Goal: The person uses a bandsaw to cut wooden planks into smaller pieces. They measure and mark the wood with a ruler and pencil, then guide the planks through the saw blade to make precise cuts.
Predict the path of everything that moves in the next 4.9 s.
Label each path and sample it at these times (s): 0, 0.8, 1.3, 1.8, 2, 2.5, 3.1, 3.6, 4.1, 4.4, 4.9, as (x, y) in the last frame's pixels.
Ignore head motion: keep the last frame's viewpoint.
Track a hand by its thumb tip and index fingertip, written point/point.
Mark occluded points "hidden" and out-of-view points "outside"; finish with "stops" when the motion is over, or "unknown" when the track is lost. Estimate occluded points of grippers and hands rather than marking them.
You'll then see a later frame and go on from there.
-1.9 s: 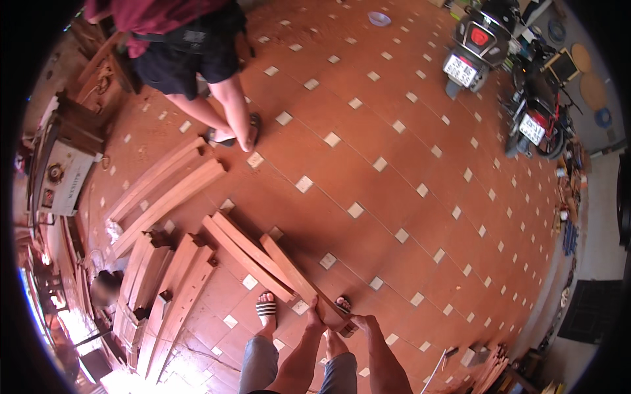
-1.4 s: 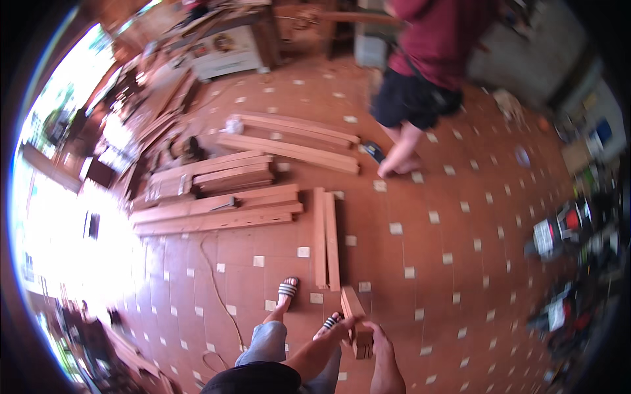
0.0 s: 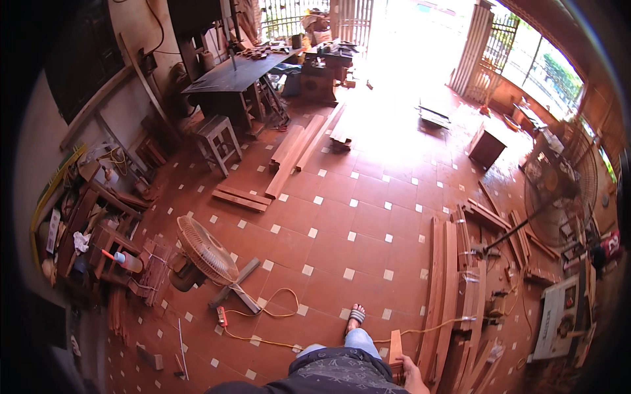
curved wooden plank with slotted ends: (396, 350) (370, 207) (354, 162) (342, 133) (339, 119) (327, 100) (296, 53) (268, 66) (253, 61) stops
curved wooden plank with slotted ends: hidden hidden hidden hidden hidden hidden hidden (265, 70) (252, 67) stops
left hand: (288, 339)/(289, 342) (285, 242)/(287, 248) (286, 179)/(289, 185) (284, 154)/(286, 160) (282, 140)/(285, 146) (289, 114)/(292, 119) (290, 86)/(290, 95) (281, 61)/(279, 69) (256, 95)/(255, 101) (233, 111)/(231, 120) (216, 96)/(217, 90)
right hand: (392, 355)/(387, 360) (380, 215)/(380, 226) (361, 169)/(361, 178) (353, 143)/(353, 152) (349, 129)/(349, 137) (337, 106)/(339, 112) (317, 52)/(315, 61) (291, 63)/(285, 68) (279, 63)/(279, 69) (283, 87)/(283, 90) (245, 96)/(243, 103)

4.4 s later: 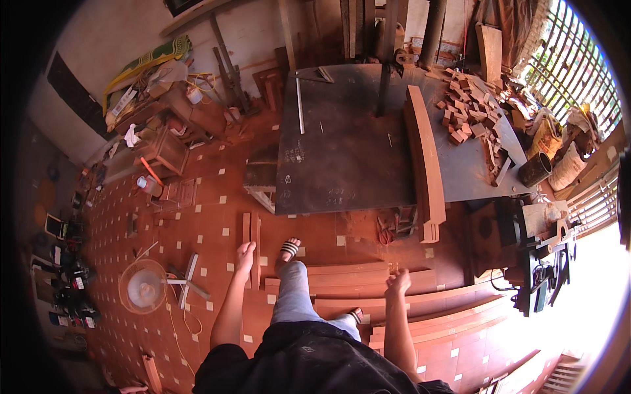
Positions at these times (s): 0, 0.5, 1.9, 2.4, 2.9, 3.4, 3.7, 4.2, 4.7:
curved wooden plank with slotted ends: (428, 158) (428, 158) (428, 158) (428, 158) (428, 158) (431, 145) (427, 153) (363, 185) (326, 138)
left hand: (255, 240)/(253, 241) (307, 156)/(319, 144) (305, 153)/(322, 146) (302, 164)/(327, 158) (295, 168)/(318, 166) (290, 165)/(311, 167) (289, 166)/(310, 168) (291, 167)/(309, 167) (285, 126)/(291, 122)
right hand: (402, 265)/(398, 265) (324, 219)/(312, 223) (323, 214)/(317, 227) (332, 229)/(325, 245) (330, 230)/(326, 239) (425, 157)/(450, 165) (421, 162)/(443, 173) (347, 200)/(362, 213) (325, 154)/(341, 159)

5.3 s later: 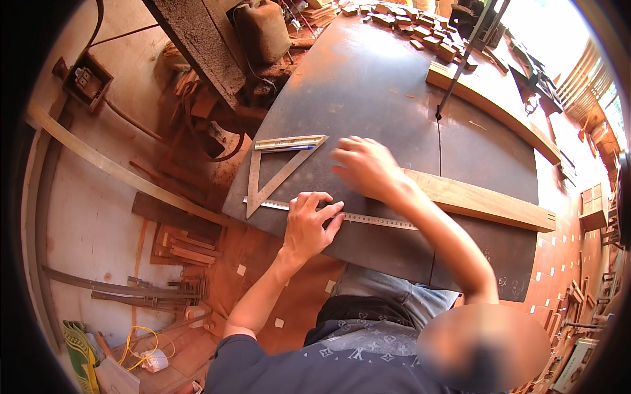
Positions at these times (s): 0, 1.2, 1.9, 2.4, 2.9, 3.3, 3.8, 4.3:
long steel ruler: (333, 214) (375, 159) (368, 164) stops
blue ballpoint pen: (288, 149) (467, 193) (446, 193) (446, 193) (446, 193) (449, 191) (432, 169) (423, 166)
left hand: (339, 217)/(340, 206) (374, 157)/(370, 156) (370, 163)/(367, 162) stops
right hand: (339, 168)/(338, 161) (453, 175)/(456, 174) (431, 176)/(436, 176) (431, 177)/(436, 175) (431, 176)/(437, 175) (437, 175)/(440, 167) (402, 165)/(398, 165) (397, 167)/(397, 169)

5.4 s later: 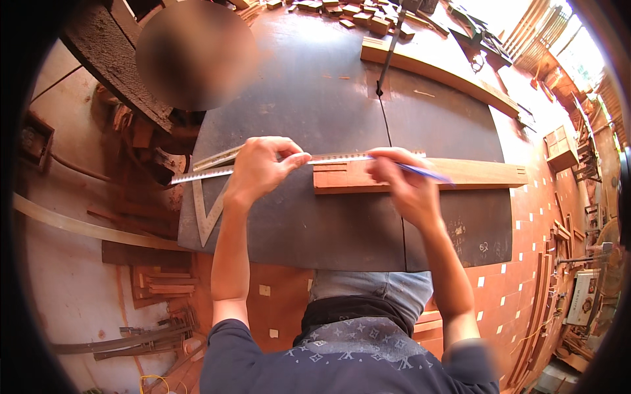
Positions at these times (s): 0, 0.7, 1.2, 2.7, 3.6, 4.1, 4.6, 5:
curved wooden plank with slotted ends: (426, 173) (414, 171) (395, 192) (309, 214) stops
long steel ruler: (301, 162) (233, 167) (225, 152) (356, 201) (359, 201) (347, 200) stops
blue ballpoint pen: (414, 169) (479, 173) (460, 193) (472, 215) (474, 218) (478, 209) (474, 208) (473, 207)
left hand: (305, 157)/(299, 156) (228, 184)/(226, 172) (209, 161)/(211, 161) (357, 204)/(355, 204) stops
right hand: (381, 159)/(369, 152) (458, 188)/(472, 160) (436, 211)/(452, 182) (463, 195)/(462, 193) (465, 198)/(464, 194) (457, 202)/(452, 198) (451, 203)/(448, 203) (452, 203)/(448, 203)

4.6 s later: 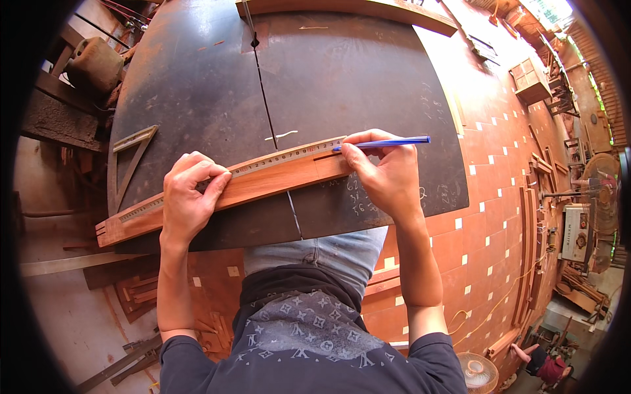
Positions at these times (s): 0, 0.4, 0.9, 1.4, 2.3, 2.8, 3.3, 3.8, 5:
curved wooden plank with slotted ends: (234, 191) (234, 191) (234, 191) (234, 191) (230, 185) (216, 189) stops
long steel ruler: (235, 170) (234, 170) (235, 167) (238, 231) (247, 221) stops
blue ballpoint pen: (384, 144) (383, 143) (385, 141) (350, 177) (353, 179) (340, 199) (347, 230) (337, 244) (408, 228)
metal triangle square: (129, 160) (129, 160) (129, 160) (129, 160) (135, 157) (84, 168) (236, 185) (285, 179) (304, 186)
left hand: (223, 174)/(222, 173) (224, 174)/(221, 175) (224, 173)/(222, 173) (253, 232)/(247, 234) (130, 147)/(136, 136) (77, 163)/(67, 165) (202, 168)/(181, 183) (245, 133)/(256, 122) (281, 150)/(282, 134)
right hand: (346, 144)/(345, 144) (346, 144)/(345, 144) (346, 143)/(345, 141) (319, 184)/(330, 137) (322, 175)/(336, 145) (313, 178)/(307, 150) (309, 221)/(324, 189) (306, 233)/(323, 219) (382, 186)/(375, 172)

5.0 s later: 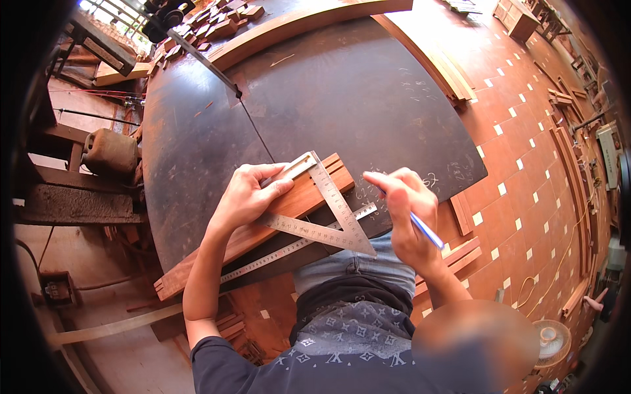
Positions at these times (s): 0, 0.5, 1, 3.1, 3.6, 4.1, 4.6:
blue ballpoint pen: (416, 222) (363, 180) (364, 175) (242, 189) (236, 191) (218, 194) (183, 212)
metal triangle square: (318, 208) (319, 208) (318, 209) (211, 255) (204, 258) stops
left hand: (289, 182)/(288, 167) (291, 182)/(290, 165) (293, 182)/(292, 165) (200, 256)/(212, 263) (218, 250)/(234, 252) stops
right hand: (377, 189)/(371, 177) (337, 172)/(340, 171) (339, 174)/(342, 171) (235, 207)/(232, 193) (231, 210)/(226, 197) (213, 207)/(203, 196) (190, 238)/(197, 227)

